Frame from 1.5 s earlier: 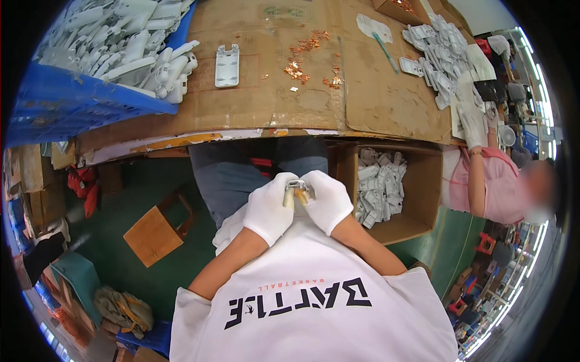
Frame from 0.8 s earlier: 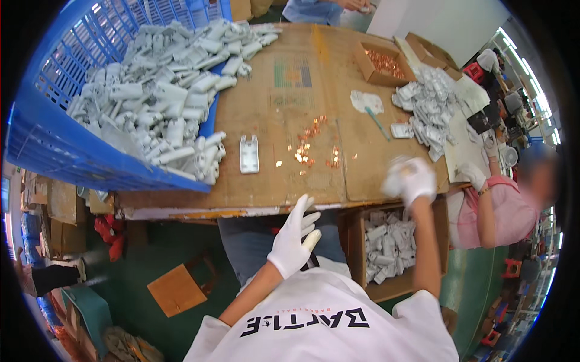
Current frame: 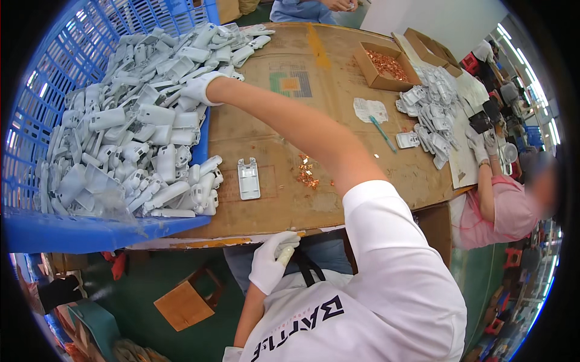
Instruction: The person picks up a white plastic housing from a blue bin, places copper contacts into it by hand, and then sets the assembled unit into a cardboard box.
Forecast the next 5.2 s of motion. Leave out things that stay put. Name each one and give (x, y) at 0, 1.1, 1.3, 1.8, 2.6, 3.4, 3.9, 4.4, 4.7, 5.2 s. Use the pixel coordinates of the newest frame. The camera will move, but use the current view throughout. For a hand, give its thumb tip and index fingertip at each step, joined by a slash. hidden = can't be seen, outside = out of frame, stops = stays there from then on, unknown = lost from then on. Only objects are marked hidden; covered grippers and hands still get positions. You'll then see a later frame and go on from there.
white plastic housing: (188, 98) (289, 226) (287, 234) (295, 226) (304, 223) (319, 283) (314, 281) (467, 125) hidden hidden
left hand: (289, 250)/(292, 234) (290, 220)/(295, 214) (287, 230)/(291, 222) (302, 232)/(295, 214) (311, 223)/(296, 210) (313, 283)/(313, 275) (311, 277)/(311, 270) (279, 252)/(277, 235) (289, 252)/(289, 239) (280, 250)/(282, 238)
right hand: (194, 105)/(189, 98) (352, 205)/(348, 193) (348, 169)/(348, 159) (340, 162)/(339, 159) (309, 217)/(306, 212) (322, 283)/(320, 275) (318, 279)/(317, 273) (458, 114)/(464, 112) (419, 81)/(423, 75) (231, 94)/(227, 87)

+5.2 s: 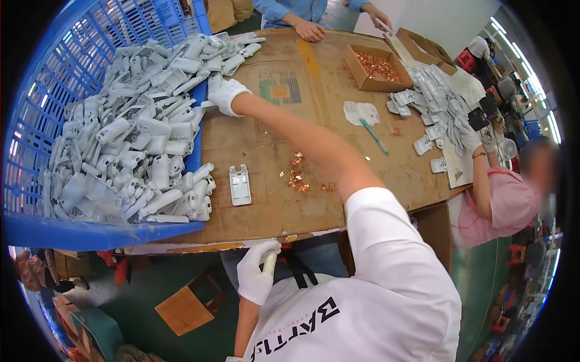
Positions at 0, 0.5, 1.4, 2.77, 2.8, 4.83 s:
white plastic housing: (209, 103) (274, 223) (276, 221) (310, 284) (310, 284) (440, 124)
left hand: (273, 255)/(274, 243) (271, 227)/(274, 220) (279, 225)/(272, 207) (304, 283)/(305, 276) (304, 283)/(305, 277) (269, 243)/(264, 227)
right hand: (223, 102)/(220, 96) (305, 200)/(291, 187) (309, 169)/(307, 163) (312, 281)/(314, 277) (312, 281)/(314, 278) (430, 119)/(441, 119)

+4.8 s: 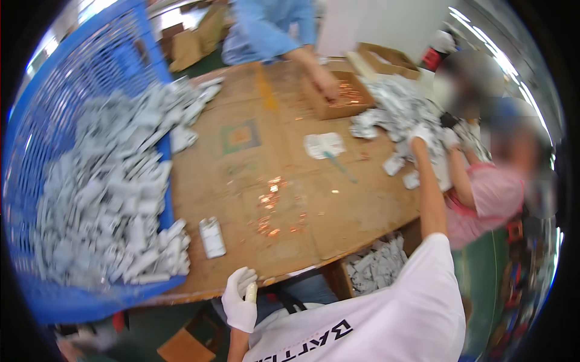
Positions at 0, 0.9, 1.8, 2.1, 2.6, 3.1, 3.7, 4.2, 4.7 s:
white plastic housing: hidden (191, 135) (264, 296) (264, 297) (261, 292) (258, 300) (297, 324) (300, 331) (301, 335)
left hand: (252, 285)/(245, 271) (252, 290)/(253, 279) (273, 294)/(263, 269) (271, 293)/(262, 273) (272, 285)/(253, 276) (267, 295)/(253, 290) (292, 323)/(295, 313) (295, 328)/(296, 321) (293, 336)/(297, 324)
right hand: (408, 129)/(420, 127) (202, 142)/(199, 136) (282, 204)/(274, 203) (278, 213)/(283, 206) (266, 246)/(264, 241) (266, 292)/(271, 285) (302, 320)/(303, 317) (306, 332)/(304, 324) (307, 335)/(302, 326)

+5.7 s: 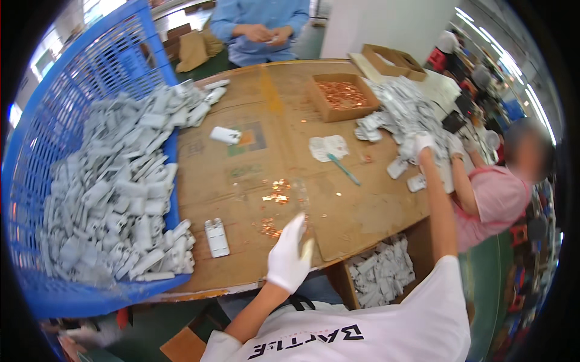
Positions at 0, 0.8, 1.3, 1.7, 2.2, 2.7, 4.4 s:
white plastic housing: (226, 136) (211, 146) (271, 262) (266, 269) (264, 281) (279, 303) (375, 93)
left hand: (310, 243)/(301, 217) (224, 258)/(224, 243) (279, 262)/(275, 249) (267, 269)/(266, 256) (273, 283)/(258, 270) (281, 304)/(269, 293) (263, 299)/(261, 287)
right hand: (412, 134)/(408, 137) (226, 154)/(223, 148) (301, 206)/(300, 193) (301, 194)/(299, 191) (269, 281)/(267, 276) (280, 296)/(278, 286) (384, 100)/(388, 93)

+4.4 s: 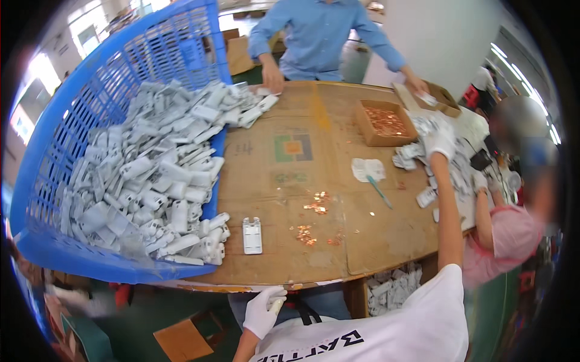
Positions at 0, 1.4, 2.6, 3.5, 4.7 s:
white plastic housing: hidden (280, 252) (292, 273) (306, 317) (319, 330)
left hand: (285, 299)/(288, 286) (281, 251)/(276, 236) (293, 278)/(281, 255) (305, 322)/(302, 309) (312, 331)/(314, 323)
right hand: (437, 135)/(442, 129) (324, 212)/(323, 206) (316, 237)/(310, 232) (313, 315)/(310, 310) (321, 330)/(319, 325)

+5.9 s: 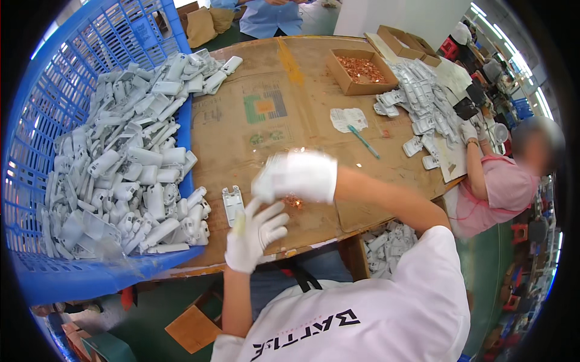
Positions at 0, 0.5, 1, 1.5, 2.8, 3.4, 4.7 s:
white plastic housing: (265, 184) (272, 220) (275, 218) (285, 249) (310, 289) (307, 289) (409, 140)
left hand: (247, 210)/(267, 199) (277, 225)/(276, 212) (275, 220)/(262, 198) (288, 244)/(274, 228) (312, 289)/(306, 280) (310, 289)/(302, 281) (294, 267)/(289, 246)
right hand: (286, 182)/(276, 182) (299, 147)/(294, 147) (297, 151)/(291, 146) (289, 237)/(285, 231) (309, 284)/(302, 284) (306, 285)/(298, 285) (414, 127)/(412, 128)

